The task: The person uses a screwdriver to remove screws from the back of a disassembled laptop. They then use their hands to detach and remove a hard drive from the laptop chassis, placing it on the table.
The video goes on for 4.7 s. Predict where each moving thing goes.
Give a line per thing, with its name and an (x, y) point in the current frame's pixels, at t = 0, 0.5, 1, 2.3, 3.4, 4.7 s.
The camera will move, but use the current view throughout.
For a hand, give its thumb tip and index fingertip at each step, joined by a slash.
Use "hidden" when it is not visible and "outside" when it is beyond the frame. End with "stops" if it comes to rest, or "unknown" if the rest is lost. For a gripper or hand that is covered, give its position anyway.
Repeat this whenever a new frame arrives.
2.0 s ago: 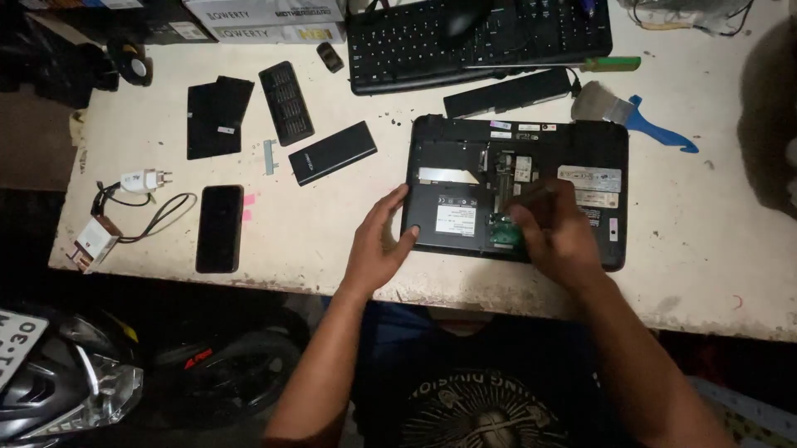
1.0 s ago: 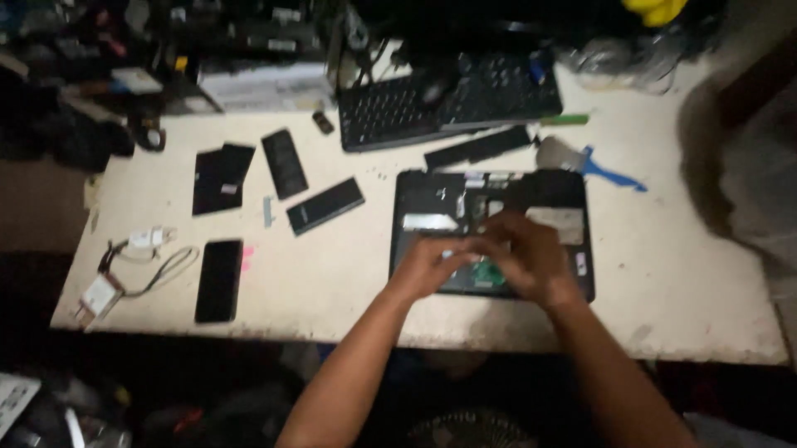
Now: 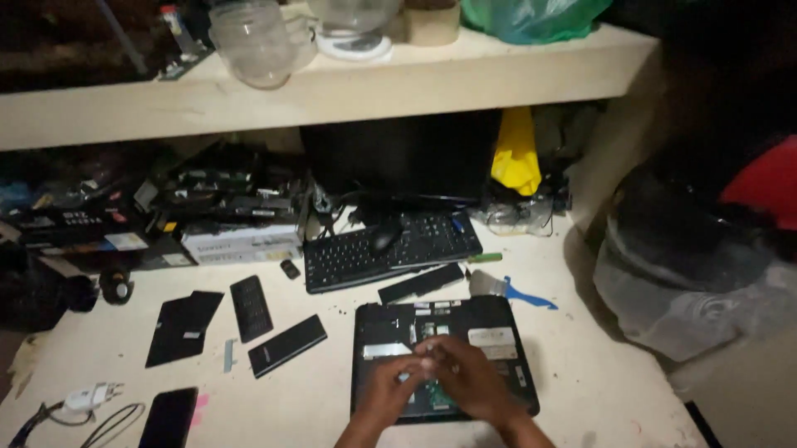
right hand: (426, 359)/(417, 353) (423, 358)/(416, 353) (420, 361)/(418, 356) (429, 366)/(435, 355) (429, 365)/(437, 367) (422, 359)/(422, 346)

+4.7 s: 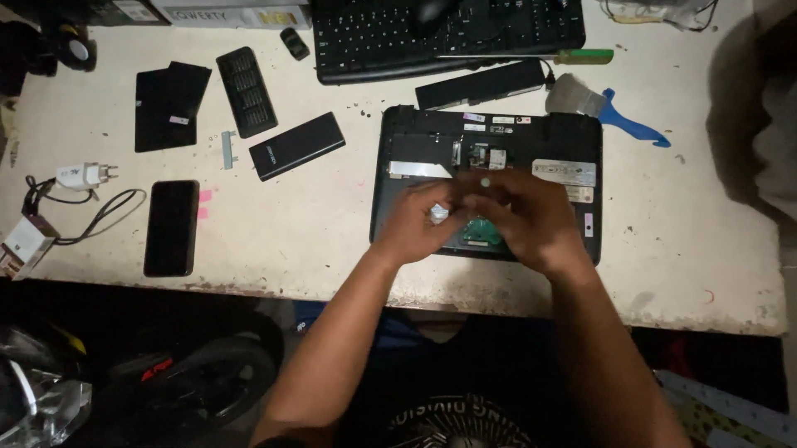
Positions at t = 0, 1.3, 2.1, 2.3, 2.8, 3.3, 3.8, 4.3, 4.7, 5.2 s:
silver precision screwdriver: (479, 189) (539, 182) (520, 237) (514, 238) (506, 236) (530, 248) (528, 226) stops
left hand: (473, 212)/(469, 206) (463, 213)/(473, 199) (449, 204)/(466, 196) (442, 200)/(462, 196) (444, 198)/(464, 194) (462, 211)/(476, 204) (469, 211)/(473, 203) (471, 218)/(470, 205) (473, 216)/(471, 204) (469, 211)/(468, 200)
right hand: (466, 196)/(469, 178) (549, 180)/(544, 156) (522, 243)/(541, 243) (516, 248)/(529, 255) (507, 255)/(497, 258) (530, 255)/(551, 262) (546, 239)/(560, 240) (544, 234)/(560, 230) (547, 236)/(562, 231) (552, 231)/(566, 229)

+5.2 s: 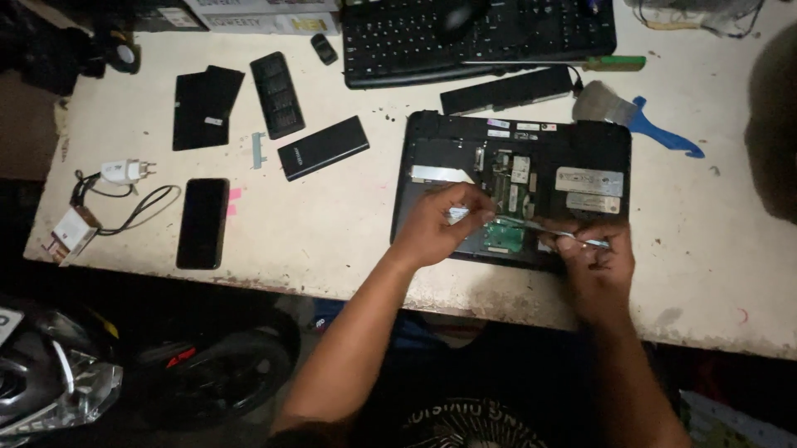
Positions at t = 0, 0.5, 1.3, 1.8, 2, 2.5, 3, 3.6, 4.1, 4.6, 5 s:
silver precision screwdriver: (555, 231) (567, 228) (632, 212) (652, 206) (673, 202) (694, 224) (666, 231) (634, 233) (627, 229) stops
left hand: (494, 216)/(494, 206) (369, 125)/(371, 125) (439, 209)/(428, 162) (428, 206)/(422, 170) (416, 200)/(420, 175) (435, 213)/(435, 186) (440, 221)/(442, 193) (414, 148)/(415, 134) (408, 146)/(413, 137) stops
right hand: (579, 240)/(594, 239) (575, 236)/(601, 231) (658, 207)/(679, 211) (686, 200)/(688, 202) (708, 197)/(714, 195) (710, 214)/(742, 203) (663, 229)/(698, 219) (635, 241)/(647, 231) (638, 237)/(620, 205) (646, 242)/(612, 201) (614, 238)/(628, 204)

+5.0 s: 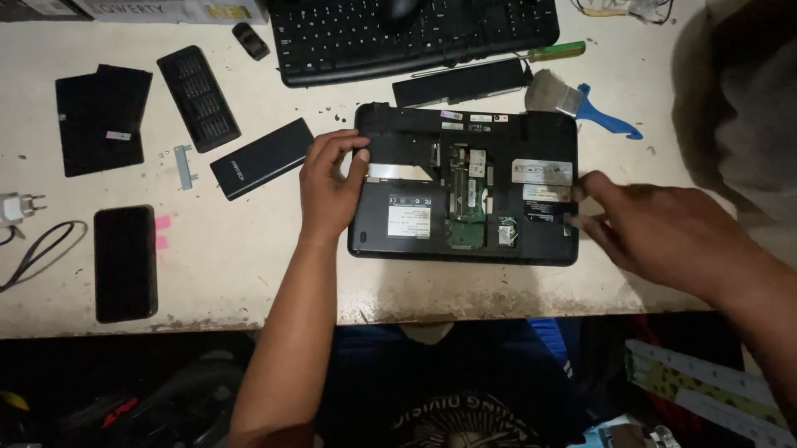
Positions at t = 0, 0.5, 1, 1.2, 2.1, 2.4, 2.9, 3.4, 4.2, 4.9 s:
silver precision screwdriver: (590, 218) (589, 222) (587, 218) (589, 221) (593, 202) (526, 201) (531, 200) (548, 191) (561, 257) hidden
left hand: (363, 153)/(367, 142) (361, 151)/(365, 142) (360, 151)/(366, 143) (361, 152)/(367, 144) (385, 167)/(390, 160) (460, 207)/(462, 181) (396, 163)/(401, 148) (322, 117)/(325, 107) (339, 145)/(350, 137) (336, 143)/(348, 138)
right hand: (583, 229)/(592, 194) (580, 228)/(590, 195) (586, 230)/(590, 197) (591, 231)/(583, 200) (595, 208)/(595, 198) (521, 205)/(529, 191) (529, 203)/(533, 197) (548, 191)/(553, 189) (571, 272)/(559, 255) (569, 273)/(521, 253)

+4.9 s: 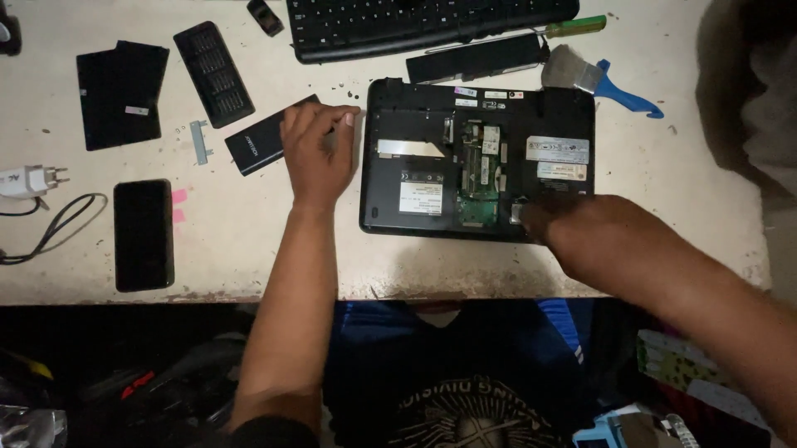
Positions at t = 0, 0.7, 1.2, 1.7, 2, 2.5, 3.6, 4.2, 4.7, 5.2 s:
silver precision screwdriver: hidden hidden (540, 226) (532, 223) hidden hidden hidden (588, 207) (553, 198) (602, 171)
left hand: (346, 117)/(358, 112) (404, 146)/(410, 149) (542, 236)/(541, 227) (555, 238)/(531, 234) (508, 227)/(519, 194) (478, 187)/(488, 178) (471, 179)/(482, 175) (483, 197)/(492, 183) (480, 193)/(483, 186) (326, 110)/(332, 104)
right hand: (580, 251)/(532, 231) (598, 247)/(533, 221) (530, 194)/(523, 225) (530, 181)/(535, 213) (551, 239)/(511, 180) (539, 240)/(514, 189) (544, 243)/(519, 219) (585, 222)/(592, 185) (551, 199)/(574, 187) (614, 186)/(636, 188)

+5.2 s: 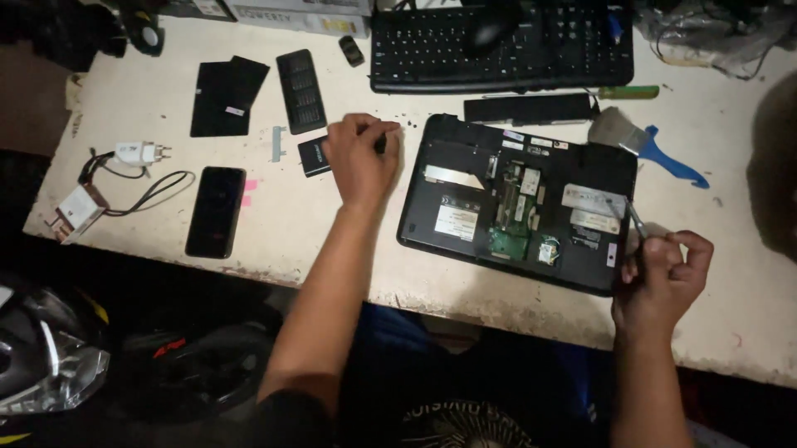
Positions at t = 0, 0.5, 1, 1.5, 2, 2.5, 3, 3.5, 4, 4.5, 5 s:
silver precision screwdriver: (639, 224) (632, 224) (701, 284) (645, 293) (630, 287) (626, 288) (625, 286) (625, 284) (630, 285) (635, 287) (635, 290)
left hand: (391, 131)/(397, 126) (394, 135)/(403, 122) (430, 154)/(437, 149) (428, 152)/(436, 147) (429, 152)/(437, 147) (428, 153)/(436, 148) (620, 300)/(628, 282) (640, 299)/(623, 297) (642, 293)/(621, 296) (653, 301)/(644, 279) (458, 181)/(453, 175)
right hand: (649, 240)/(672, 246) (645, 238)/(664, 241) (682, 278)/(675, 275) (662, 300)/(657, 296) (645, 297)/(654, 289) (638, 295)/(626, 266) (631, 254)/(651, 248) (640, 279)/(651, 255) (658, 302)/(668, 271) (656, 305)/(669, 273) (652, 295)/(653, 265)

